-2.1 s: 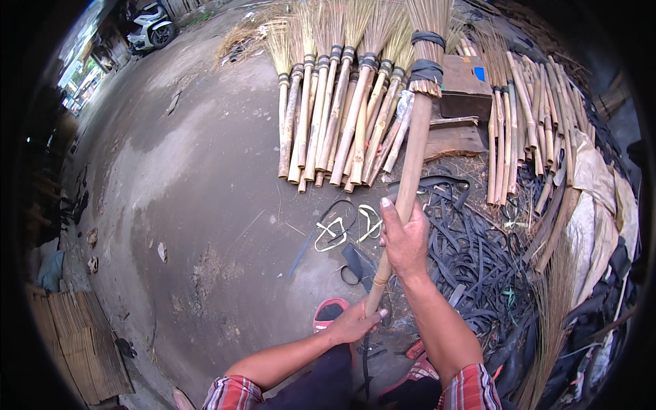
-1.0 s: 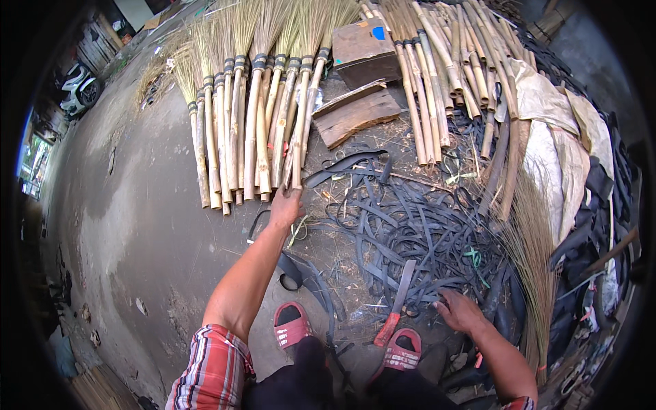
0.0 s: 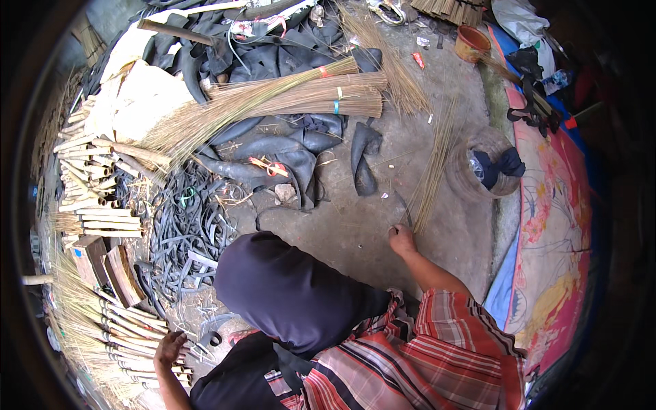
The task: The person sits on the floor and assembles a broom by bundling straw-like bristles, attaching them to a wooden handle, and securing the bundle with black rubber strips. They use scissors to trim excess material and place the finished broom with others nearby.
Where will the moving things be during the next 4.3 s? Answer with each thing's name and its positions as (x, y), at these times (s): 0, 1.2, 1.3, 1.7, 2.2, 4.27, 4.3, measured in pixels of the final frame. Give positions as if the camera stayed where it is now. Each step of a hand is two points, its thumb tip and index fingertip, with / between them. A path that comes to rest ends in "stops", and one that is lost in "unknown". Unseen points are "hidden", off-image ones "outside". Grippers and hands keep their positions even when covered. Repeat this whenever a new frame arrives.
bundle of straw bristles: (277, 100) (277, 100) (277, 100) (258, 121) (239, 113) (62, 293) (58, 295)
pale green tie loop: hidden hidden hidden hidden hidden (377, 53) (366, 44)
left hand: (180, 334)/(179, 331) (182, 359)/(184, 361) (181, 357)/(183, 359) (181, 344)/(181, 347) (185, 299)/(177, 294) (136, 366)/(128, 367) (136, 365)/(131, 367)
right hand: (389, 227)/(392, 229) (346, 115)/(344, 93) (346, 113)/(343, 90) (348, 117)/(346, 100) (370, 90)/(364, 72) (345, 70)/(350, 66) (334, 94)/(340, 83)

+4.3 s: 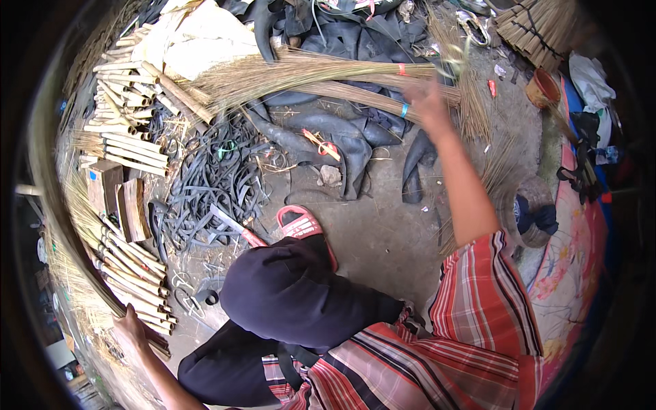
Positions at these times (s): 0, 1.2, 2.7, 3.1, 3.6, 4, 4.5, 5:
bundle of straw bristles: (59, 215) (214, 154) (244, 188) (237, 198) (234, 194) (171, 204) (137, 185) (244, 81)
second bundle of straw bristles: hidden hidden hidden (235, 171) (228, 169) (247, 83) (419, 103) (371, 96)
pale green tie loop: (453, 56) (368, 87) stops
left hand: (124, 306)/(117, 306) (248, 211)/(247, 217) (257, 227)/(260, 226) (256, 231)/(261, 233) (254, 231)/(259, 234) (217, 239)/(224, 251) (200, 215)/(206, 230) (253, 165)/(247, 154)
right hand: (415, 97)/(420, 87) (270, 199)/(274, 196) (256, 219)/(257, 222) (260, 221)/(261, 225) (256, 221)/(256, 224) (259, 158)/(264, 152) (400, 156)/(421, 159) (180, 135)/(179, 132)

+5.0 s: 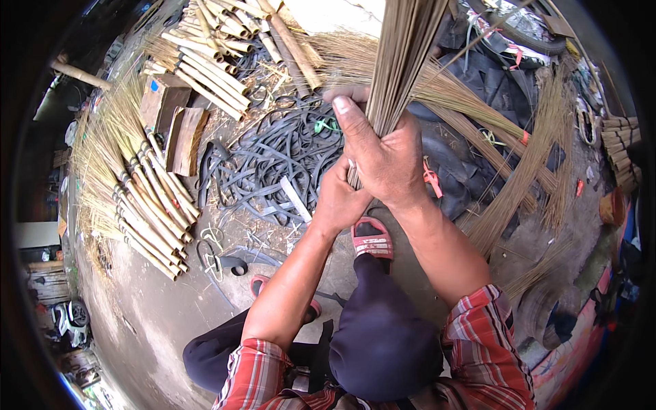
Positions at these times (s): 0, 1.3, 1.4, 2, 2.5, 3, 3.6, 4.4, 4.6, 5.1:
bundle of straw bristles: (395, 72) (194, 138) (192, 138) (243, 106) (266, 119) (249, 113) (275, 88) (306, 78) (341, 78) (358, 66)
left hand: (382, 179)/(378, 161) (238, 127)/(245, 156) (235, 127)/(244, 156) (336, 149)/(342, 163) (324, 161)/(327, 180) (302, 137)/(311, 159) (366, 181)/(361, 169) (307, 116)/(317, 131) (254, 114)/(260, 124) (229, 94)/(243, 105)
right hand: (335, 108)/(330, 102) (369, 212)/(370, 206) (414, 180)/(416, 172) (350, 209)/(365, 182) (334, 236)/(337, 231) (327, 208)/(335, 169) (305, 165)/(309, 157) (351, 182)/(350, 179) (378, 183)/(378, 179) (381, 188)/(384, 186)

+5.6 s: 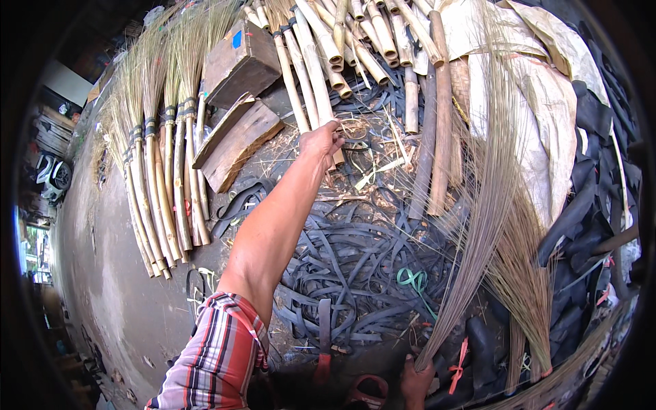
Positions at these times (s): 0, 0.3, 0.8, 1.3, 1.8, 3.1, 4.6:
bundle of straw bristles: (487, 205) (491, 203) (490, 169) (174, 210) (196, 275) (173, 321) (188, 310)
bamboo handle with bristle tuft: (316, 77) (281, 53) (319, 145) (215, 361) (203, 363) (205, 383) hidden
left hand: (336, 119)/(334, 126) (267, 77)/(290, 84) (393, 331)/(386, 312) (304, 398)/(297, 333) (172, 318)/(187, 306) (204, 332)/(203, 329) (228, 340)/(226, 330)
right hand: (406, 359)/(410, 355) (409, 352)/(412, 347) (415, 299)/(419, 278) (330, 406)/(349, 383) (288, 384)/(300, 374) (258, 367)/(253, 341) (247, 360)/(252, 342)

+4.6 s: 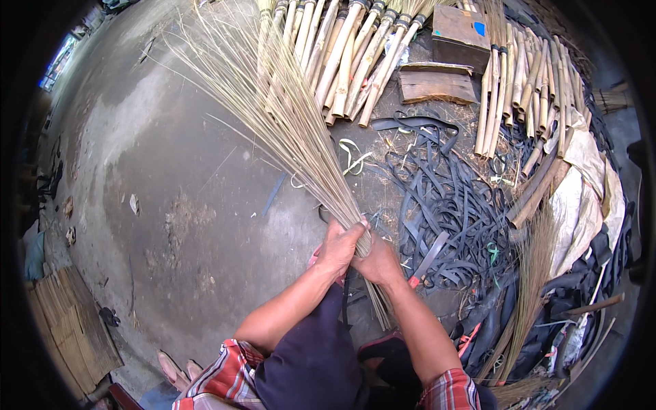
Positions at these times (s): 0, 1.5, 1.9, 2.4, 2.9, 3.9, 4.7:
bundle of straw bristles: (313, 169) (310, 270) (309, 263) (295, 271) (292, 275) (324, 287) (310, 275)
bamboo handle with bristle tuft: hidden (443, 264) (412, 238) (407, 242) (412, 242) (434, 256) (412, 243)
black rubber strip: (343, 319) (343, 319) (346, 313) (350, 301) (359, 265) (361, 278) (357, 275)
left hand: (366, 223)/(357, 212) (343, 280)/(339, 259) (334, 265)/(328, 256) (337, 265)/(335, 261) (338, 262)/(336, 252) (356, 302)/(355, 295) (348, 274)/(344, 253)
right hand: (352, 254)/(361, 238) (365, 267)/(367, 259) (340, 312)/(350, 305) (348, 296)/(349, 294) (361, 266)/(358, 272) (365, 273)/(367, 259) (359, 284)/(353, 286)

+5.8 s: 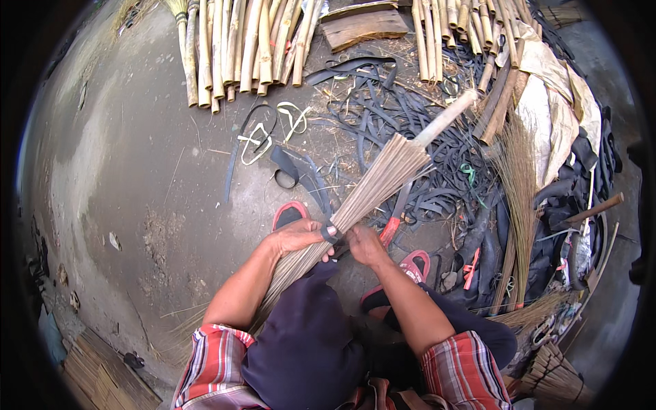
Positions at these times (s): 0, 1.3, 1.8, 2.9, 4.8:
bundle of straw bristles: (308, 254) (302, 243) (305, 241) (293, 240) (286, 247)
bamboo handle with bristle tuft: (390, 171) (372, 175) (372, 175) (364, 183) (368, 195)
black rubber strip: (330, 233) (329, 221) (330, 219) hidden hidden
knife with red handle: (397, 213) (397, 213) (397, 213) (427, 195) (433, 189)
left hand: (333, 230)/(334, 242) (334, 224)/(326, 221) (337, 223)/(325, 218) (327, 232)/(316, 217) (335, 236)/(330, 224)
right hand: (344, 234)/(341, 235) (334, 234)/(342, 230) (336, 235)/(341, 233) (412, 216)/(417, 218) (408, 211)/(415, 213)

